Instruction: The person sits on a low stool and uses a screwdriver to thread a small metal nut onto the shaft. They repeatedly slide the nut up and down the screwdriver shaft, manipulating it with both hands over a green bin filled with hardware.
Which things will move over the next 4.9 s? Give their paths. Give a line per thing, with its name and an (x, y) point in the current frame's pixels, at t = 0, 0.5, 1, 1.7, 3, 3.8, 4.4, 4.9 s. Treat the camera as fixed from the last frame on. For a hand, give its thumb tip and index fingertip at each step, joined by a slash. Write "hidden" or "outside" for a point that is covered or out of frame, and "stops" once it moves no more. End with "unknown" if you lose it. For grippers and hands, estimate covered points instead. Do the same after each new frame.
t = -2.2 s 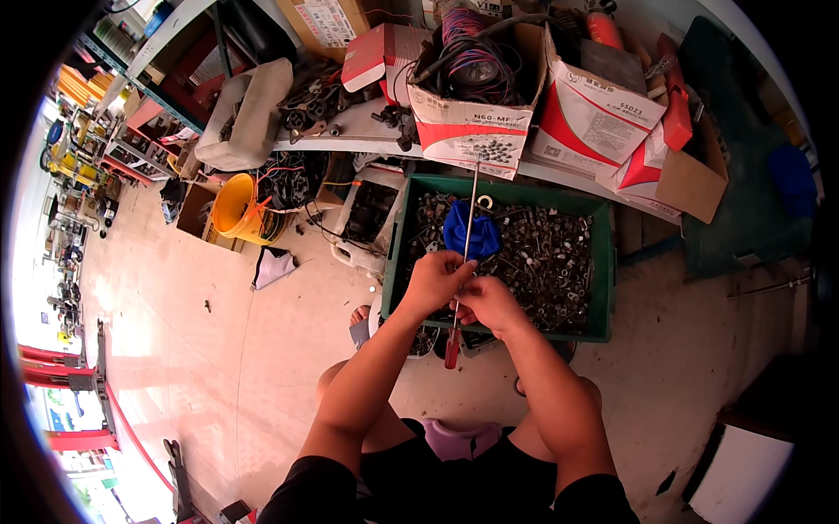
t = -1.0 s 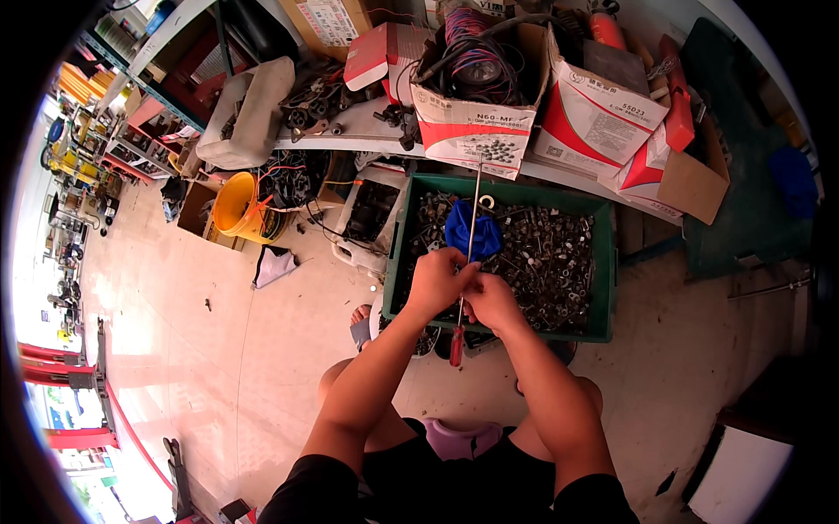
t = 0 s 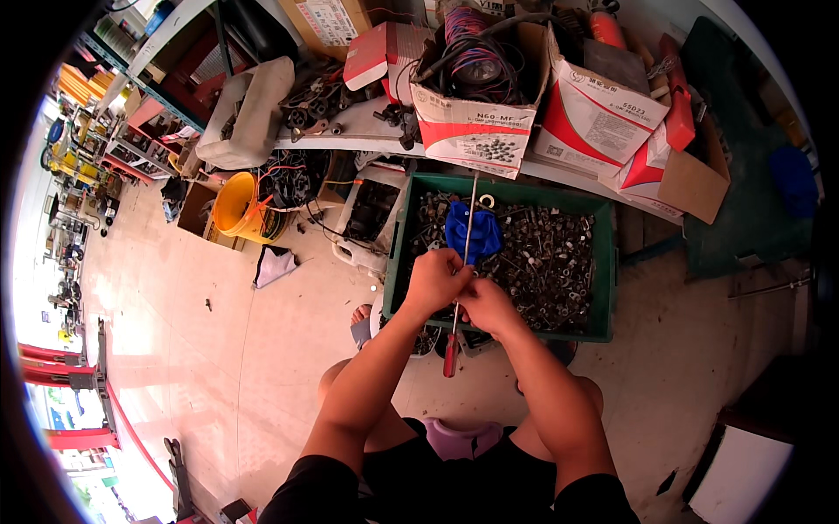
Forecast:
long red-handled screwdriver: (464, 272) (482, 289) (501, 287) (501, 301) (472, 304) (479, 263) stops
blue cloth: (473, 232) (473, 232) (481, 235) (468, 235) (437, 255) stops
left hand: (469, 268)/(457, 272) (443, 240)/(439, 244) (467, 213)/(467, 210) (437, 207)/(435, 210) (389, 301)/(401, 299) (467, 287)/(487, 311) stops
right hand: (454, 290)/(455, 299) (478, 278)/(477, 298) (497, 282)/(504, 296) (496, 303)/(502, 312) (470, 302)/(475, 317) (474, 276)/(476, 290) stops

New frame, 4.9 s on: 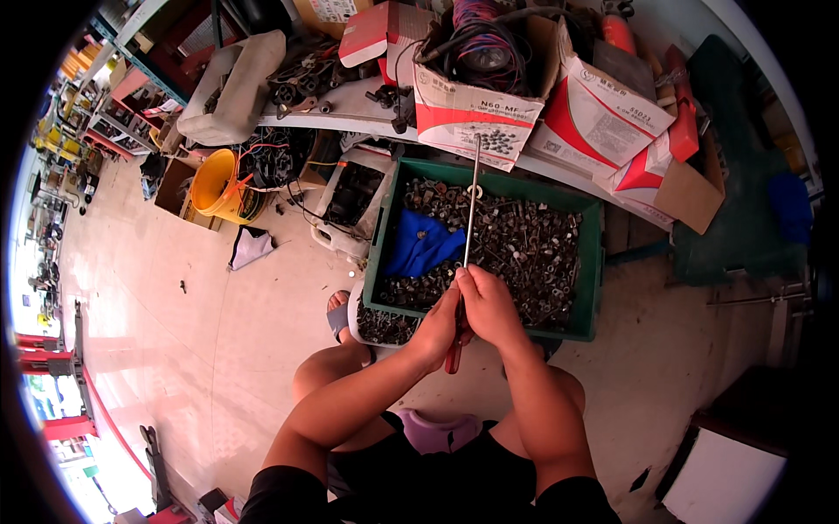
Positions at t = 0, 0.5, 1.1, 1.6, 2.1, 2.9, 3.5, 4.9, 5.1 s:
long red-handled screwdriver: (467, 258) (464, 256) (453, 260) (449, 261) (454, 260) stops
left hand: (455, 282)/(474, 305) (453, 280)/(471, 300) (449, 295)/(447, 307) (444, 301)/(445, 308) (447, 303)/(447, 307) (458, 302)/(450, 309) (459, 302)/(459, 307) (462, 304)/(460, 310) (458, 302)/(466, 310)
right hand: (461, 269)/(461, 284) (458, 266)/(457, 282) (441, 263)/(443, 282) (449, 264)/(437, 280) (444, 264)/(446, 280) (450, 261)/(458, 278) (458, 263)/(447, 270) (453, 267)/(453, 272) (462, 263)/(448, 267)

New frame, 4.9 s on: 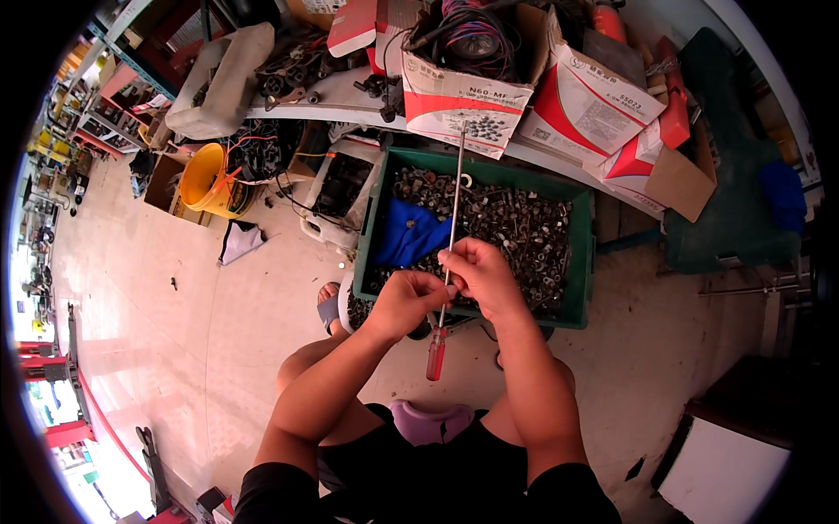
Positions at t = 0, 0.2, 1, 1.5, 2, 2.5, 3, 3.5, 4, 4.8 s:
left hand: (453, 292)/(451, 298) (448, 290)/(456, 298) (450, 294)/(442, 296) (451, 289)/(451, 294) (441, 279)/(450, 294) (441, 285)/(436, 288) (432, 277)/(444, 290) (436, 281)/(433, 282) (440, 282)/(441, 282) (444, 288)/(443, 292)
right hand: (443, 254)/(442, 260) (452, 250)/(438, 255) (447, 251)/(448, 258) (446, 249)/(447, 257) (454, 244)/(439, 255) (443, 247)/(440, 252) (448, 249)/(446, 227) (442, 249)/(443, 227) (445, 242)/(437, 241) (445, 240)/(437, 248)

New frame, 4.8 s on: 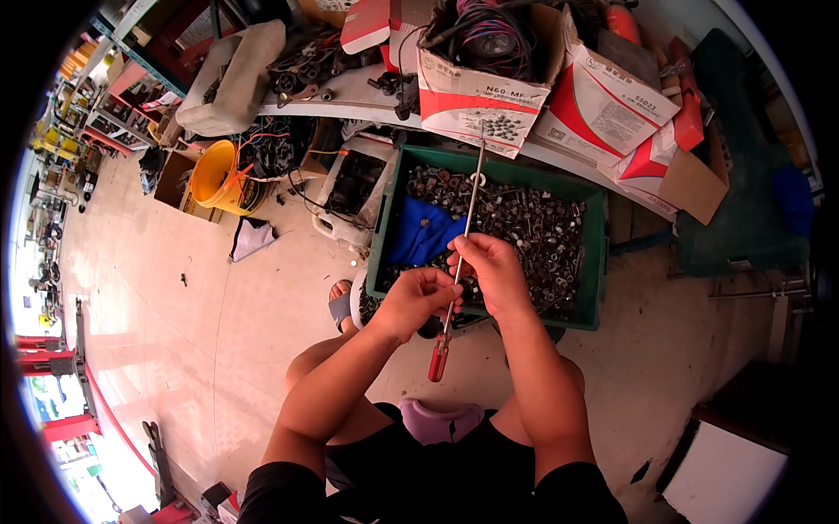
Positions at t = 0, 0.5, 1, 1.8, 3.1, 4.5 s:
long red-handled screwdriver: (463, 252) (464, 252) (464, 252) (462, 253) (459, 253) (444, 282)
right hand: (460, 239)/(452, 247) (460, 239)/(452, 249) (460, 239)/(452, 249) (471, 236)/(454, 242) (456, 250)/(458, 249) (476, 210)/(464, 213)

